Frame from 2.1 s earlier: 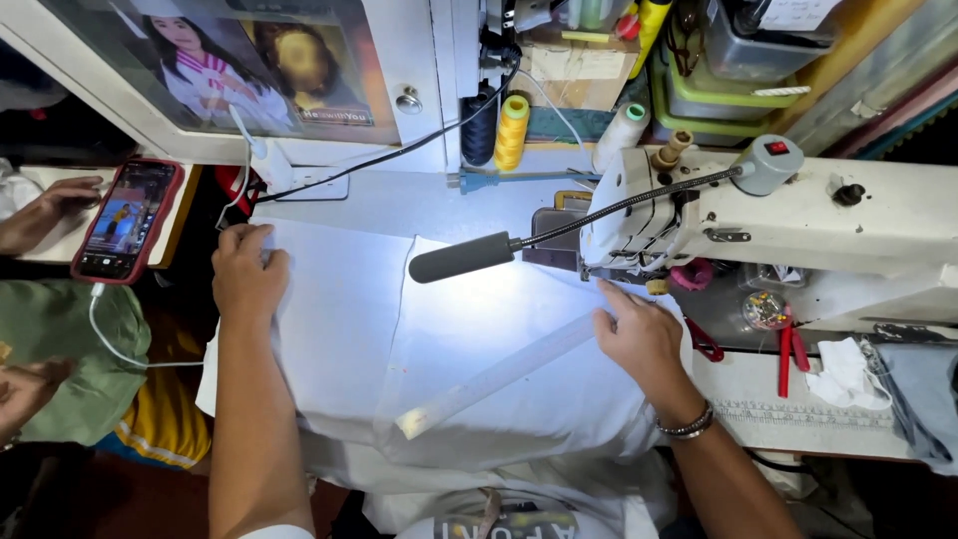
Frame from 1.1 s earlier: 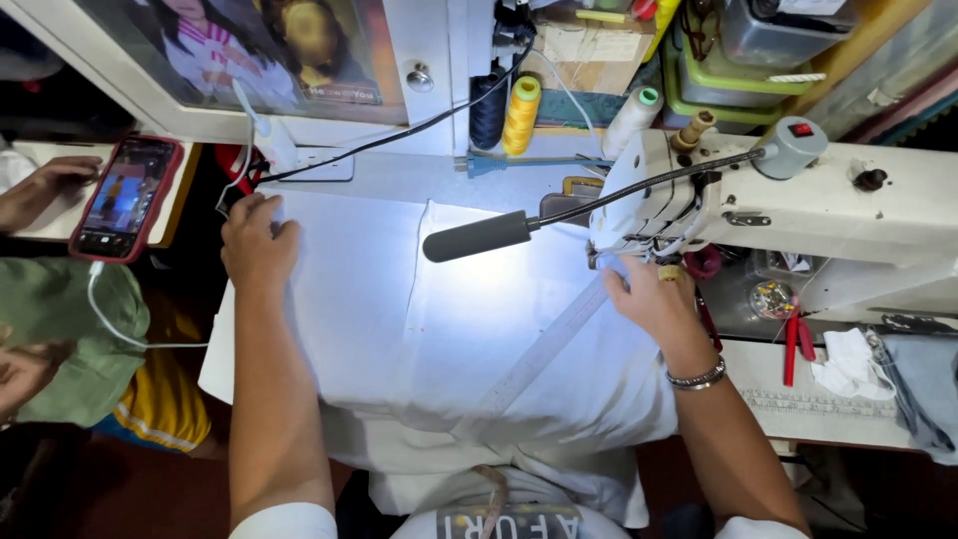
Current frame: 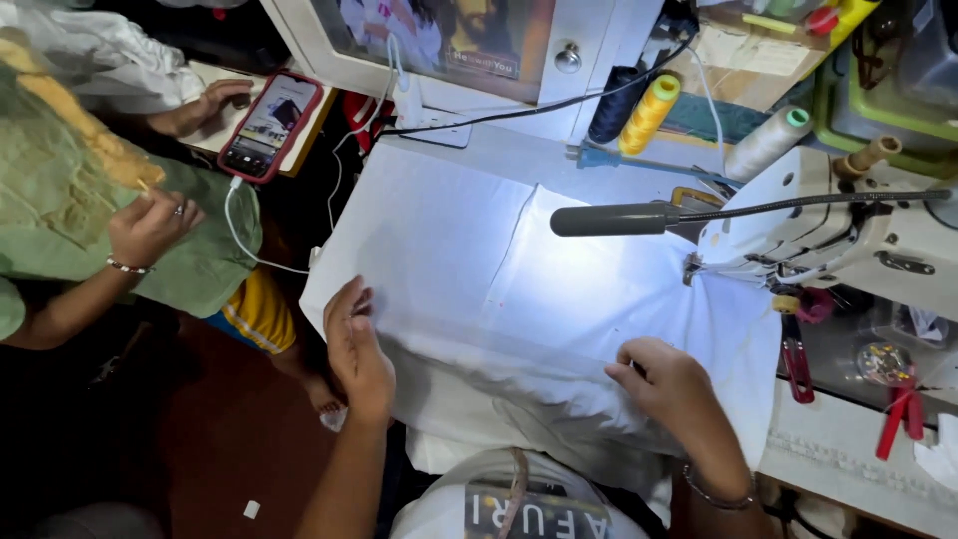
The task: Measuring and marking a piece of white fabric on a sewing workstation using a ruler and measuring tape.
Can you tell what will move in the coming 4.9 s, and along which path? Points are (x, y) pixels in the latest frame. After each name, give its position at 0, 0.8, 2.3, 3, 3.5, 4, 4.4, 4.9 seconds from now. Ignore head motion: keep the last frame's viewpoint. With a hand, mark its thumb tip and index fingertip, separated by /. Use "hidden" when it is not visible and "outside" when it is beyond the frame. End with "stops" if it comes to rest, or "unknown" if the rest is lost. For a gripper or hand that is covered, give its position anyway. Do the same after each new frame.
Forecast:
clear plastic ruler: (491, 343) (517, 313) (510, 320) stops
tan measuring tape: (518, 487) (518, 487) (518, 487) (518, 487) (518, 487) (520, 486) (505, 411) (480, 388)
left hand: (360, 322)/(358, 286) (492, 354)/(487, 318) (489, 350)/(485, 314) (487, 349)/(485, 315) (483, 348)/(481, 315) (513, 480)/(519, 493) (439, 384)/(450, 389) (406, 360)/(402, 367)
right hand: (616, 368)/(635, 381) (727, 415)/(755, 414) (618, 378)/(624, 348) (644, 387)/(626, 372) (650, 369)/(627, 350) (606, 408)/(586, 390) (550, 426)/(530, 383) (500, 444)/(500, 435)

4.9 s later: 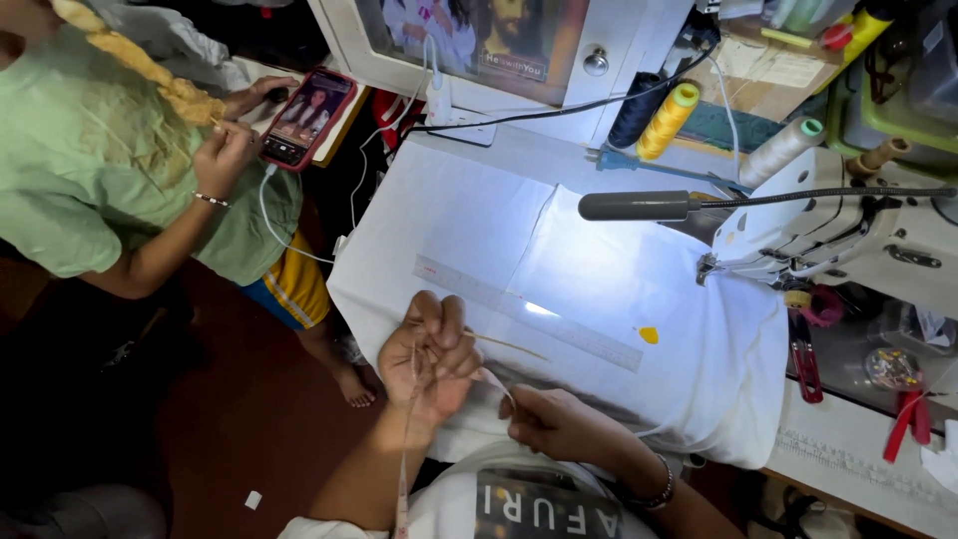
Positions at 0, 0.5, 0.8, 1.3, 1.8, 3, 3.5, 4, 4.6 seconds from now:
tan measuring tape: (491, 380) (466, 386) (463, 378) (520, 328) (497, 315) (494, 298) (489, 303) (493, 302) (485, 309)
left hand: (433, 331)/(430, 337) (274, 371)/(274, 381) (233, 412)/(260, 387) (527, 335)/(540, 341) (498, 232)/(486, 246) (512, 214)/(525, 206) (513, 230)/(527, 206) (505, 265)/(527, 201) (495, 282)/(529, 197)
right hand: (512, 427)/(513, 419) (606, 403)/(608, 401) (660, 354)/(654, 353) (546, 364)/(531, 349) (495, 377)/(484, 371) (502, 347)/(494, 358) (493, 351)/(483, 360) (494, 353)/(488, 363) (478, 367)/(471, 348)

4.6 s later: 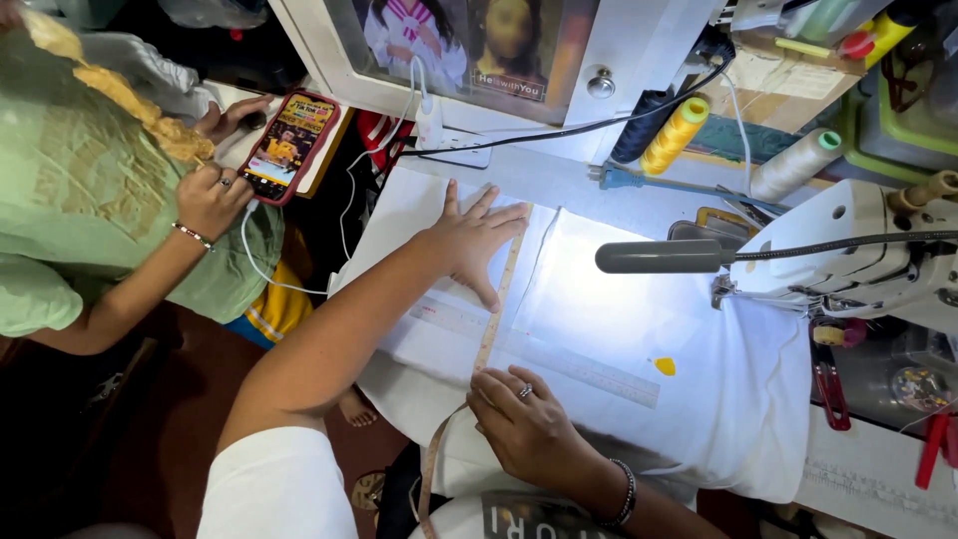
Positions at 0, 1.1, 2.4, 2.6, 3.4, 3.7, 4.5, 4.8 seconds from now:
tan measuring tape: (485, 347) (483, 354) (480, 355) (479, 356) (477, 356) (478, 353) (479, 354) (465, 345)
yellow tailor's chalk: (665, 365) (665, 365) (665, 365) (661, 363) (620, 341) (542, 330) hidden hidden
left hand: (494, 317)/(526, 221) (492, 324)/(525, 218) (489, 323)/(524, 217) (488, 322)/(525, 217) (486, 320)/(525, 217) (488, 310)/(503, 274) (489, 308)/(509, 276) (486, 307)/(501, 267)
right hand: (482, 414)/(472, 394) (497, 400)/(497, 365) (566, 381)/(566, 359) (665, 367)/(664, 344) (626, 349)/(614, 334) (549, 340)/(550, 334) (506, 324)/(506, 327) (507, 325)/(506, 327)

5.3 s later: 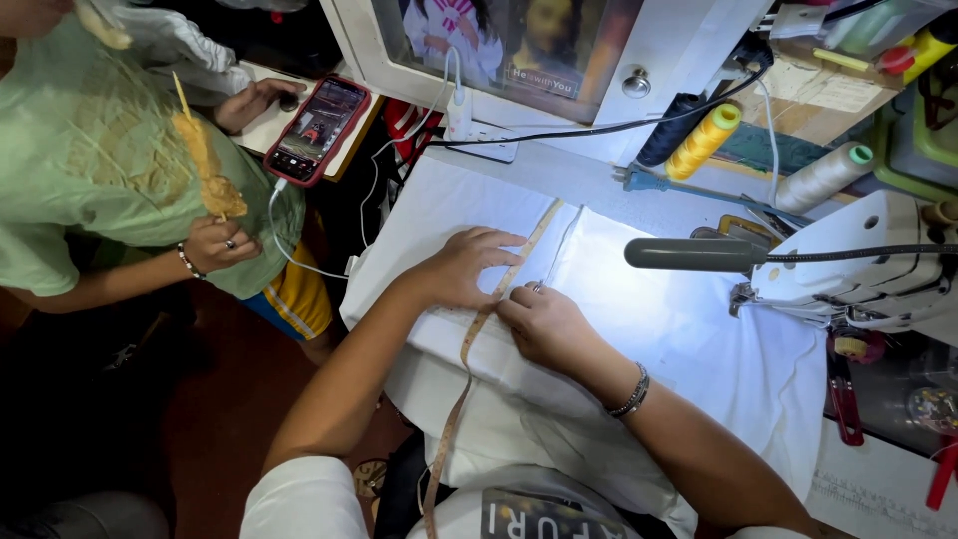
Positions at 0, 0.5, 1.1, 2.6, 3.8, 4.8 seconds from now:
tan measuring tape: (472, 337) (472, 337) (474, 340) (557, 369) (571, 359) (591, 346)
left hand: (498, 303)/(523, 264) (497, 309)/(524, 264) (503, 292)/(526, 264) (598, 349)/(614, 277) (595, 283)/(616, 273) (614, 295)/(626, 237)
right hand: (512, 316)/(504, 317) (536, 317)/(519, 317) (592, 374)/(568, 365) (580, 420)/(563, 423) (593, 406)/(574, 406) (596, 397)/(583, 397)

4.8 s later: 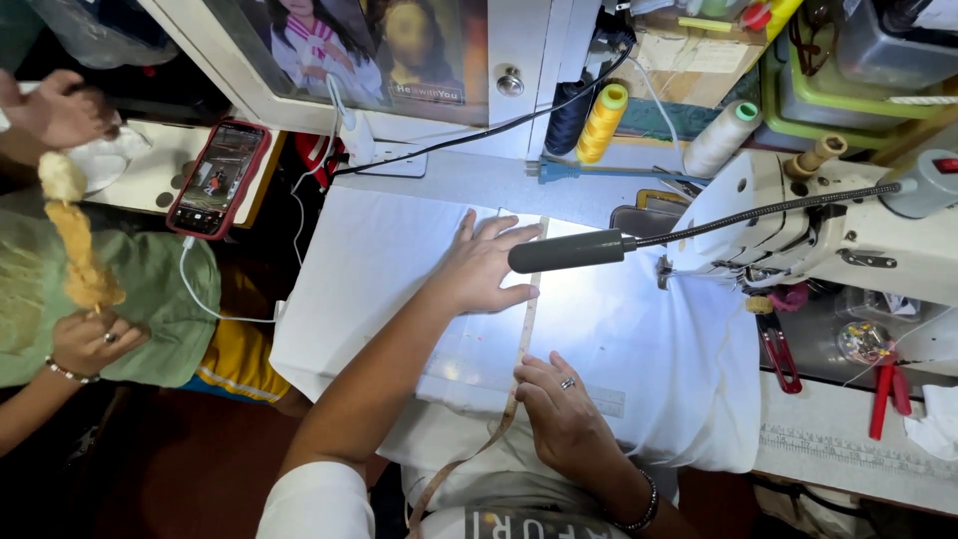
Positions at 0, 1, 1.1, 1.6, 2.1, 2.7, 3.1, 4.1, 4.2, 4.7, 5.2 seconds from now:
tan measuring tape: (524, 347) (521, 359) (521, 363) (522, 366) (523, 370) (522, 368) (522, 371) (520, 382) (521, 381) (521, 371) (520, 382)
left hand: (539, 291)/(543, 231) (524, 346)/(504, 292) (522, 349)/(499, 299) (529, 347)/(548, 244) stops
right hand: (533, 398)/(520, 401) (534, 397)/(523, 401) (538, 396)/(528, 393) (552, 348)/(547, 345) (557, 344)/(554, 342) (556, 342)/(551, 340) (546, 349)/(540, 349) (547, 349)/(538, 358) (549, 350)/(540, 362) (564, 349)/(565, 355) (531, 349)/(530, 358)

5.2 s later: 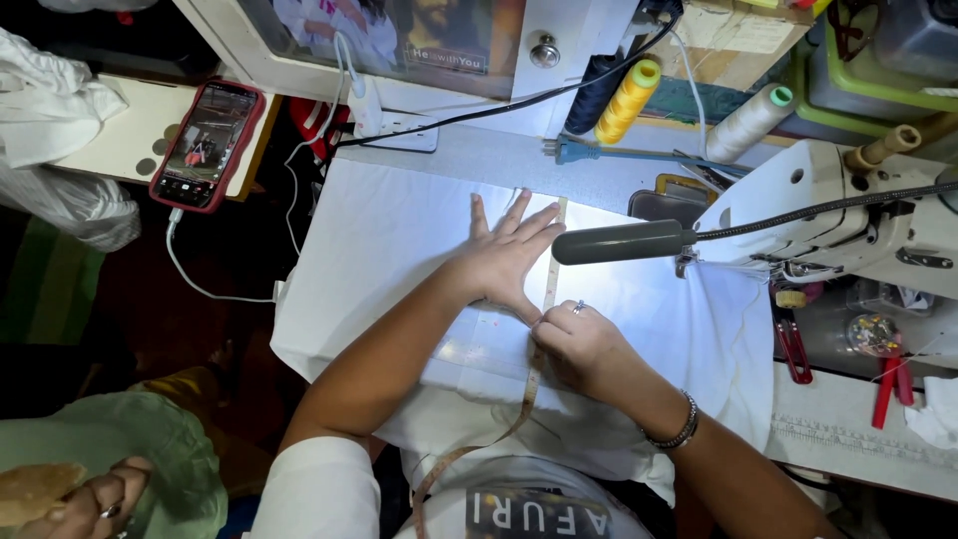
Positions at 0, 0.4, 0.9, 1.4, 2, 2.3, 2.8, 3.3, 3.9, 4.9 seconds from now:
tan measuring tape: (534, 370) (530, 377) (541, 364) (509, 354) (492, 356) (489, 357) (468, 351) (473, 360) (585, 365) (633, 365)
yellow tailor's chalk: hidden hidden hidden (550, 336) (587, 355) (607, 365) (639, 381) (657, 371) (617, 438) hidden
left hand: (547, 331)/(561, 230) (541, 322)/(559, 230) (545, 326)/(560, 229) (534, 317)/(544, 260) (505, 323)/(549, 239) (505, 328)/(549, 240) (498, 299)/(534, 230) (497, 283)/(515, 278) (592, 319)/(592, 317) (647, 312)/(663, 267)
right hand: (544, 335)/(543, 344) (535, 338)/(525, 339) (565, 342)/(542, 335) (553, 338)/(553, 334) (525, 330)/(521, 340) (549, 339)/(535, 345) (649, 383)/(639, 381) (659, 381)/(651, 368) (622, 439)/(615, 435) (633, 416)/(620, 414)

